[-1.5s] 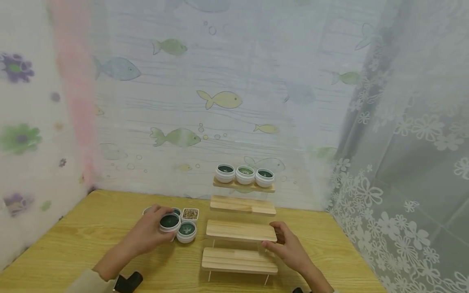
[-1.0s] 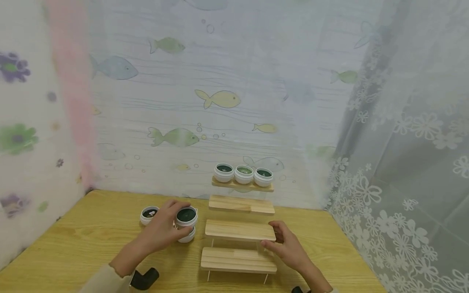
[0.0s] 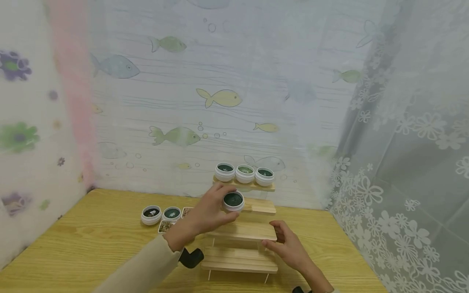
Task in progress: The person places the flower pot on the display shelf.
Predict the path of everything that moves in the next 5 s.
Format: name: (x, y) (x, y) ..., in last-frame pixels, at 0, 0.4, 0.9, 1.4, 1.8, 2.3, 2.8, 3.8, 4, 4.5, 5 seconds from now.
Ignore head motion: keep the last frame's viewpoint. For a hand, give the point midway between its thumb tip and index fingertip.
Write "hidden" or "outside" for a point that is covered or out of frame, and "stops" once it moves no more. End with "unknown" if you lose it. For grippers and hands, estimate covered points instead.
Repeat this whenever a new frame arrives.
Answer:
round white pot with dark green interior: (233, 202) (251, 198) (261, 197) (264, 198) stops
left hand: (237, 201) (252, 198) (263, 197) (266, 198) (266, 199) (264, 199) (252, 200) (207, 213) (200, 214) (185, 217) (174, 222)

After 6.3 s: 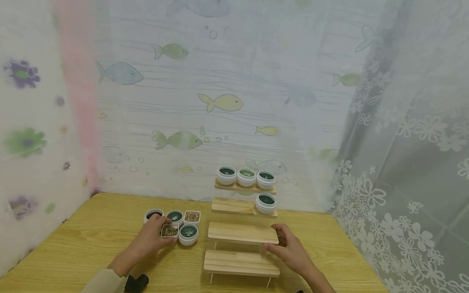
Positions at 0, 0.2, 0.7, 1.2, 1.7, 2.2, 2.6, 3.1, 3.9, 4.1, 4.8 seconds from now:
square white pot with pebbles: (170, 234) (169, 233) (169, 234) (167, 229) (171, 224) (179, 222) (186, 222) (196, 220) (231, 208) (235, 204) (245, 200)
left hand: (173, 231) (173, 231) (172, 232) (170, 228) (173, 224) (181, 222) (188, 222) (198, 220) (232, 208) (237, 204) (247, 199)

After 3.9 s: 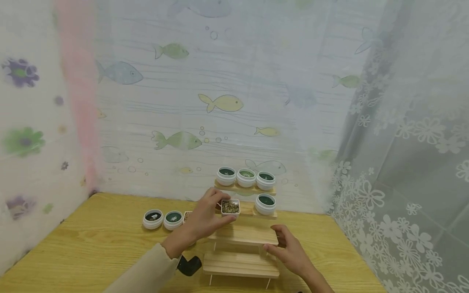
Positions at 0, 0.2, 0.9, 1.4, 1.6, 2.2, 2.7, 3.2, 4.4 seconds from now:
square white pot with pebbles: (231, 208) (235, 205) (245, 201) stops
left hand: (232, 208) (236, 205) (247, 200) (247, 199) (248, 199) (245, 200) (225, 206) (206, 212) (192, 223)

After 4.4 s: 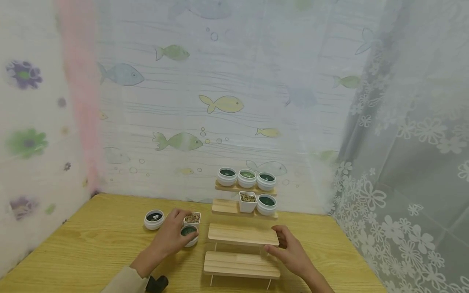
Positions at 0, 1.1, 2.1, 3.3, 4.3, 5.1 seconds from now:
round white pot with teal interior: (189, 235) (189, 235) (189, 235) (190, 227) (194, 217) (206, 208)
left hand: (193, 223) (192, 229) (191, 233) (191, 226) (195, 215) (208, 207)

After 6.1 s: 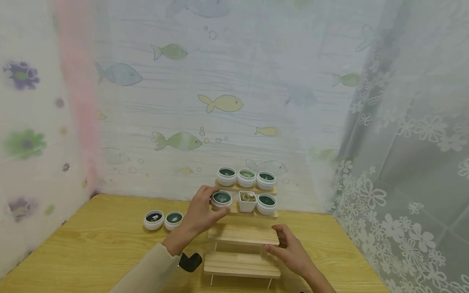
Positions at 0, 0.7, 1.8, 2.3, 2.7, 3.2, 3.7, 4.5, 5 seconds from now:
left hand: (223, 200) (225, 199) (211, 209) (192, 211) (180, 211) (162, 208) (158, 214) stops

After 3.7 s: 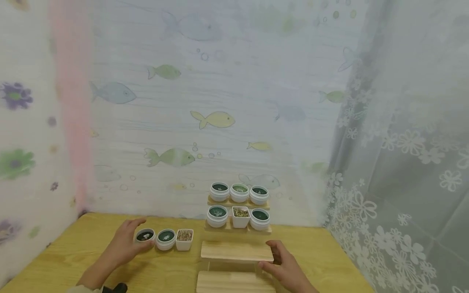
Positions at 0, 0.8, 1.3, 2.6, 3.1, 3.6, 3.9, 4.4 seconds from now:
round white pot with navy interior: (144, 238) (145, 237) (145, 236) (145, 236) (144, 233) (154, 228) (163, 227) (175, 232)
left hand: (149, 231) (148, 232) (147, 233) (145, 237) (145, 232) (154, 227) (163, 226) (177, 231)

